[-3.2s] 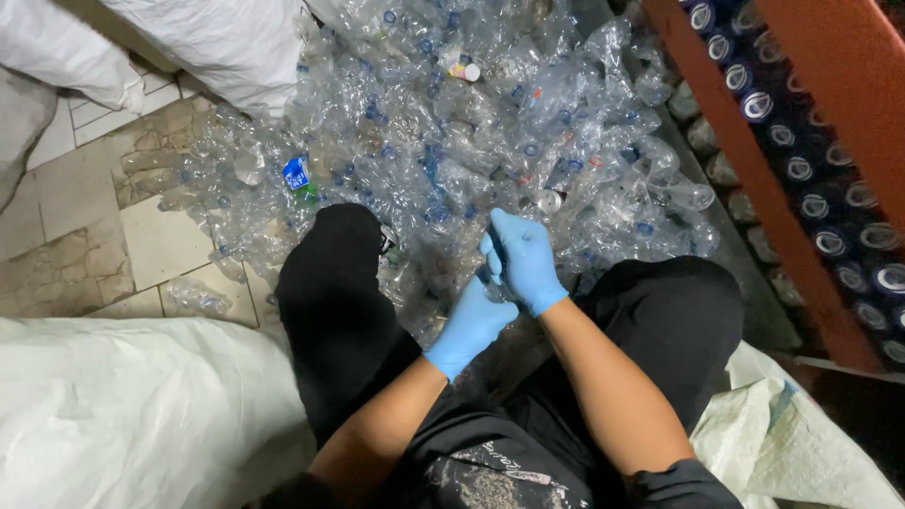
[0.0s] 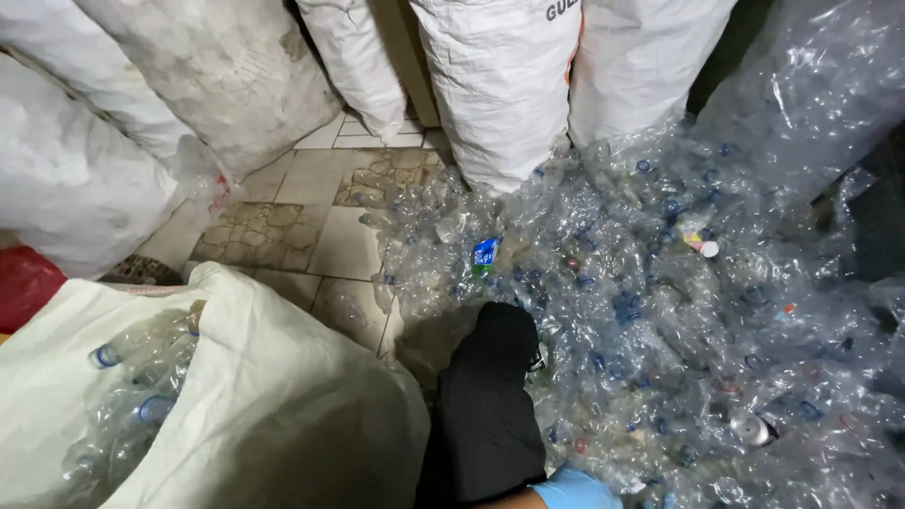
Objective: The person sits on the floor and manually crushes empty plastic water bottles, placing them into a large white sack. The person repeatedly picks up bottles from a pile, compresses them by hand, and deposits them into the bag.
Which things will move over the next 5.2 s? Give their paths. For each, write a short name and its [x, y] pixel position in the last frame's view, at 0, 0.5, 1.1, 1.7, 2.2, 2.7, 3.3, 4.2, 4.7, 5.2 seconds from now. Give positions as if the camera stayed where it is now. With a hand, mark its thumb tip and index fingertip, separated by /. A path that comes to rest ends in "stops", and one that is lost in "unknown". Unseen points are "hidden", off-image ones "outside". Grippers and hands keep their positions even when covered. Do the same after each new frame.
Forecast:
clear plastic bottle with blue neck ring: hidden hidden hidden outside outside outside outside outside outside [587, 497]

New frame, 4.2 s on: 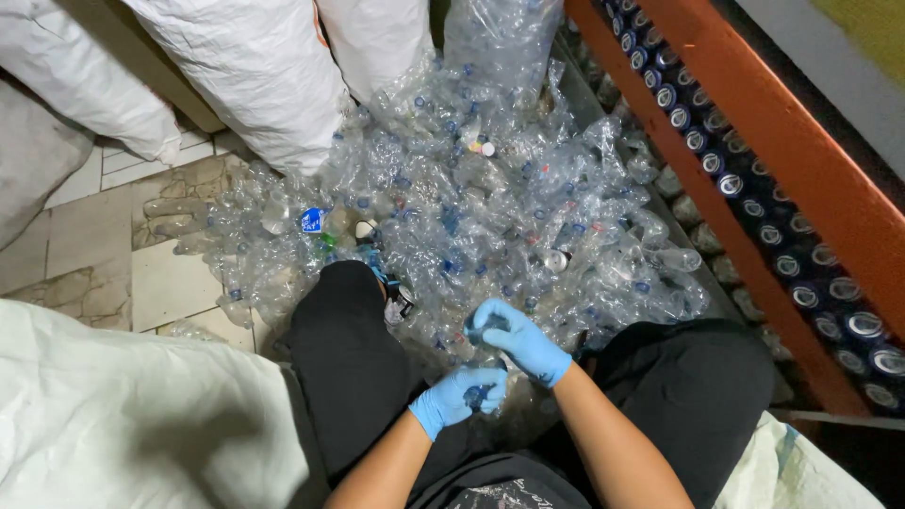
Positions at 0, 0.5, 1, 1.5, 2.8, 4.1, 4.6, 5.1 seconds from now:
clear plastic bottle with blue neck ring: [485, 362] [476, 349] [480, 343] [379, 285] hidden hidden hidden hidden
clear plastic bottle with blue neck ring: hidden hidden hidden hidden hidden [519, 258] [525, 239] [475, 253]
left hand: [495, 375]/[496, 384] [485, 357]/[487, 355] [469, 353]/[467, 356] [396, 311]/[375, 294] [283, 275]/[250, 219] [501, 286]/[515, 233] [496, 249]/[500, 232] [479, 237]/[482, 225]
right hand: [482, 338]/[480, 326] [464, 323]/[482, 320] [475, 320]/[491, 322] [508, 274]/[496, 264] [467, 323]/[464, 330] [514, 249]/[510, 252] [548, 247]/[537, 198] [480, 284]/[492, 295]

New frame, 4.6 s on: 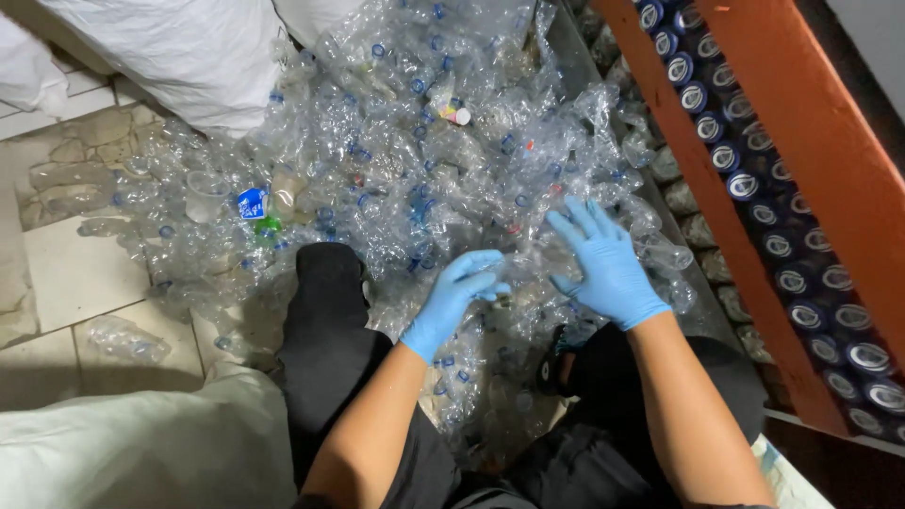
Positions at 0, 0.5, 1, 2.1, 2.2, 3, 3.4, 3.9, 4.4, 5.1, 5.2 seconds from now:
clear plastic bottle with blue neck ring: [529, 266] [472, 294] [438, 274] [438, 260] [425, 262] outside hidden hidden hidden hidden hidden
clear plastic bottle with blue neck ring: hidden hidden hidden hidden hidden hidden hidden hidden [425, 211] [487, 251] [494, 260]
left hand: [494, 279]/[498, 254] [478, 276]/[479, 252] [438, 238]/[429, 250] [435, 230]/[426, 220] [435, 233]/[424, 225] outside outside [348, 297]/[342, 272] [425, 190]/[414, 174] [479, 230]/[476, 199] [486, 239]/[483, 221]
right hand: [555, 277]/[546, 218] [480, 336]/[494, 350] [460, 291]/[467, 281] [449, 284]/[460, 268] [462, 276]/[471, 259] [500, 236]/[490, 233] [504, 273]/[499, 265] [507, 294]/[509, 283] [440, 258]/[445, 222] [532, 281]/[499, 274] [525, 291]/[500, 285]

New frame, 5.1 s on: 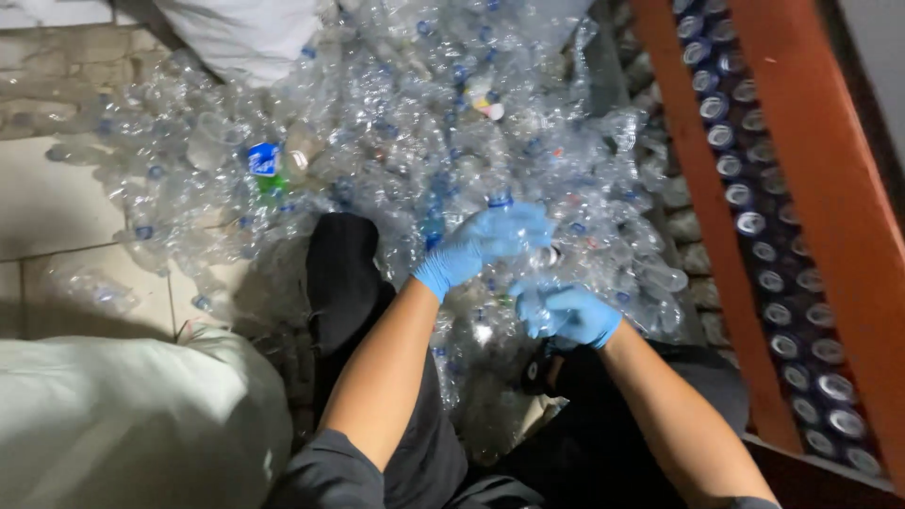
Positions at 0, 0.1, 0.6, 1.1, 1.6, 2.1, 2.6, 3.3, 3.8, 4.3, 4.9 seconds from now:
clear plastic bottle with blue neck ring: [520, 263] [523, 273] [465, 263] [472, 267] [468, 249] [463, 251] [476, 253] [478, 263] [486, 277] [470, 247] [394, 350]
left hand: [525, 243]/[526, 212] [527, 252]/[525, 234] [474, 228]/[454, 227] [488, 226]/[490, 227] [483, 222]/[464, 225] [466, 203]/[460, 207] [500, 233]/[478, 222] [479, 226]/[479, 215] [511, 244]/[512, 233] [471, 225]/[452, 211] [402, 331]/[370, 286]
right hand: [554, 299]/[520, 285] [544, 307]/[518, 296] [465, 301]/[485, 280] [456, 343]/[457, 297] [467, 276]/[479, 269] [455, 303]/[455, 269] [450, 297]/[466, 288] [484, 310]/[472, 286] [466, 321]/[461, 305] [466, 276]/[474, 275] [433, 360]/[436, 305]

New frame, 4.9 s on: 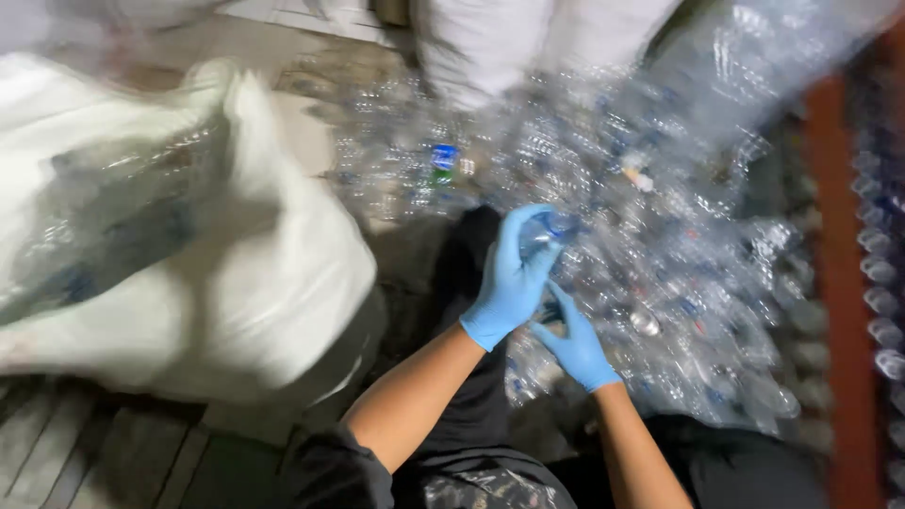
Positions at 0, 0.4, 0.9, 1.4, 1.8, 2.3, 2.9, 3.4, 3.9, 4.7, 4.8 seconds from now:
clear plastic bottle with blue neck ring: [546, 254] [172, 244] hidden hidden hidden hidden hidden hidden hidden hidden hidden
clear plastic bottle with red neck ring: hidden hidden hidden hidden hidden [606, 313] [578, 328] [595, 377] [567, 328] [576, 320] [577, 325]
left hand: [561, 239]/[549, 203] [259, 238]/[164, 157] [408, 282]/[413, 232] [582, 277]/[583, 264] [590, 267]/[589, 255] [585, 314]/[610, 259] [574, 312]/[574, 305] [627, 378]/[636, 379] [580, 284]/[587, 286] [588, 288]/[584, 282] [596, 296]/[589, 287]
right hand: [529, 330]/[546, 289] [549, 391]/[550, 392] [544, 377]/[547, 378] [542, 360]/[555, 355] [559, 322]/[576, 342] [648, 290]/[643, 298] [576, 348]/[609, 309] [565, 406]/[558, 389] [576, 366]/[577, 334] [570, 340]/[599, 312] [558, 350]/[595, 320]

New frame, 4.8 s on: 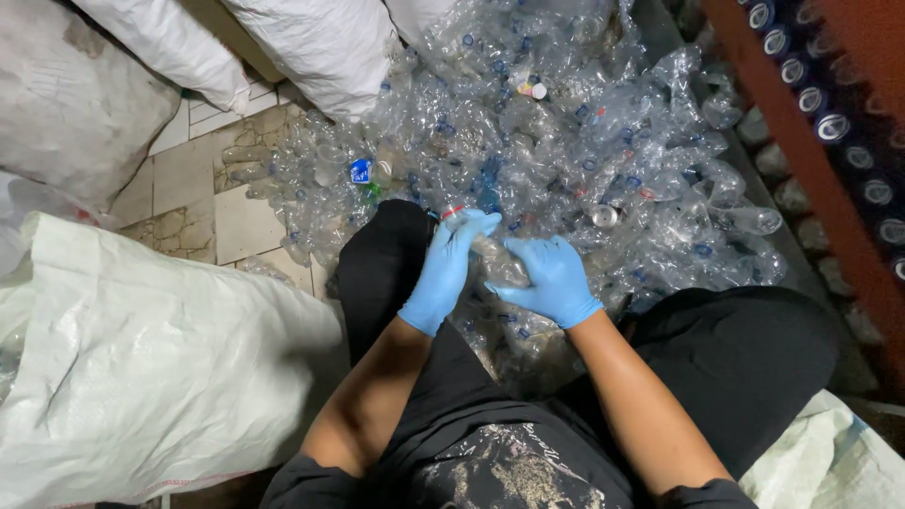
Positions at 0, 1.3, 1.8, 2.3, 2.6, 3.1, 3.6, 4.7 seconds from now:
clear plastic bottle with red neck ring: [491, 253] [476, 263] outside hidden hidden hidden hidden hidden
crumpled clear plastic bottle: hidden hidden hidden hidden hidden hidden [507, 254] [482, 285]
left hand: [482, 218]/[480, 213] [484, 252]/[483, 242] [9, 310]/outside [18, 394]/outside [353, 290]/[332, 236] [483, 243]/[465, 214] [489, 245]/[474, 231] [444, 288]/[461, 258]
right hand: [495, 284]/[506, 238] [510, 279]/[487, 275] [547, 284]/[547, 290] [542, 293]/[538, 293] [535, 302]/[523, 292] [523, 315]/[521, 319] [531, 281]/[534, 238] [511, 315]/[505, 304]

